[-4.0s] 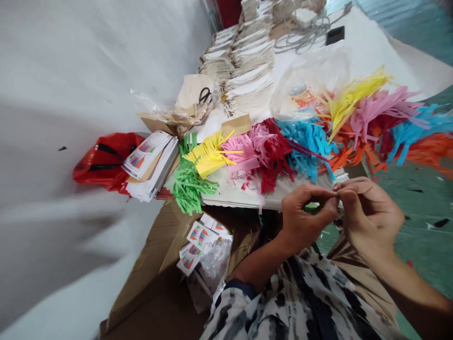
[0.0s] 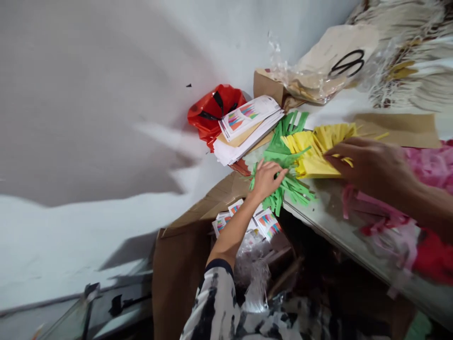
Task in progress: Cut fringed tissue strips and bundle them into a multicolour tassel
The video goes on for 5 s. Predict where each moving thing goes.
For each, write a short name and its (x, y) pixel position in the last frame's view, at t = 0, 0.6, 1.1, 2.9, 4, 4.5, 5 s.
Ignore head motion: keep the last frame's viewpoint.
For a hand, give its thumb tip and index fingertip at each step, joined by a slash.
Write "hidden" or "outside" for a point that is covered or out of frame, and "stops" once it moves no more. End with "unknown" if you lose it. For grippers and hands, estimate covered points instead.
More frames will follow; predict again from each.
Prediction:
light green fringed tissue sheet: hidden (272, 162) (273, 156) hidden hidden outside outside
left hand: (287, 170)/(284, 175) (258, 156)/(261, 157) (266, 149)/(264, 150) (274, 154)/(276, 147) outside outside outside
right hand: (322, 158)/(323, 153) (273, 155)/(278, 152) (272, 146)/(276, 145) unknown

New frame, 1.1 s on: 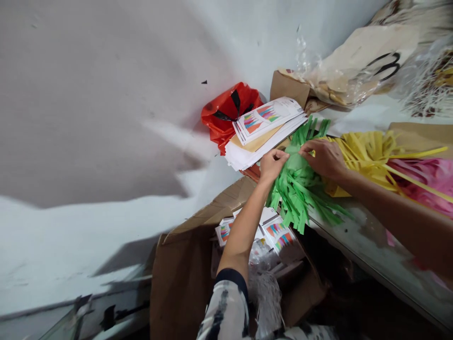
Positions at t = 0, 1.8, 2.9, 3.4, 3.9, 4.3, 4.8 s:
light green fringed tissue sheet: (296, 164) hidden hidden outside outside outside outside
left hand: (288, 156)/(286, 157) (303, 163)/(304, 155) unknown

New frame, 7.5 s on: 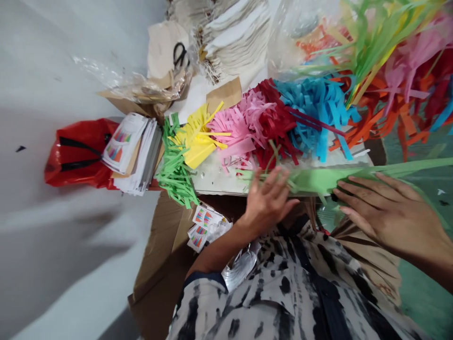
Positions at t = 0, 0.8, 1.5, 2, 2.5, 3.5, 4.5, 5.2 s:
light green fringed tissue sheet: (319, 181) (316, 181) (321, 182) (332, 182) (321, 185) (315, 183) (316, 182) (321, 178)
left hand: (296, 201)/(292, 189) (300, 185)/(296, 172) (306, 180)/(310, 171) (310, 189)/(312, 185) (309, 194)/(313, 188) (299, 178)/(290, 181) (289, 187)/(296, 184) (309, 182)/(304, 180)
right hand: (343, 207)/(337, 190) (338, 195)/(334, 187) (345, 191)/(331, 188) (363, 194)/(360, 169) (338, 211)/(323, 189) (338, 183)/(347, 180) (339, 190)/(339, 188) (336, 183)/(340, 179)

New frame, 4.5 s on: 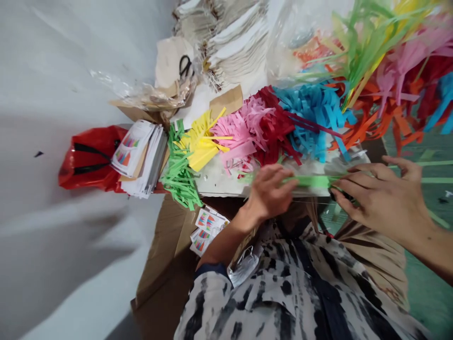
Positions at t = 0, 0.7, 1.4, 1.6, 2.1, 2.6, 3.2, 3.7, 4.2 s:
light green fringed tissue sheet: (315, 181) (320, 178) (317, 178) (321, 178) (322, 177) (320, 176) (316, 176) (314, 188) (317, 199)
left hand: (289, 186)/(296, 184) (308, 181)/(303, 180) (300, 176)/(294, 173) (306, 181)/(311, 177) (310, 181)/(309, 181) (313, 178)/(305, 176) (299, 173)/(302, 169) (315, 202)/(306, 193) (317, 213)/(319, 200)
right hand: (338, 189)/(337, 187) (334, 182)/(339, 178) (335, 179)/(344, 177) (337, 183)/(336, 179) (335, 182)/(333, 179) (334, 178)/(338, 173) (340, 181)/(332, 174) (328, 182)/(323, 192) (346, 195)/(318, 194)

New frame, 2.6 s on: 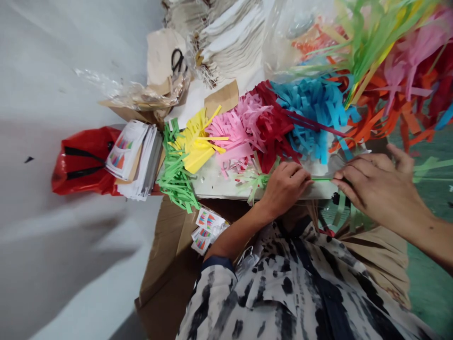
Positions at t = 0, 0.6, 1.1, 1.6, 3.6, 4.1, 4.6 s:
light green fringed tissue sheet: (321, 178) (317, 179) (315, 192) (318, 206) (258, 175) (266, 188) (297, 191)
left hand: (314, 181)/(305, 178) (299, 176)/(303, 171) (316, 207)/(306, 196) (318, 222)/(320, 207) (263, 147)/(264, 142) (275, 150)/(275, 150) (330, 181)/(322, 176)
right hand: (336, 181)/(340, 175) (342, 185)/(333, 177) (330, 186)/(325, 197) (349, 202)/(319, 200) unknown

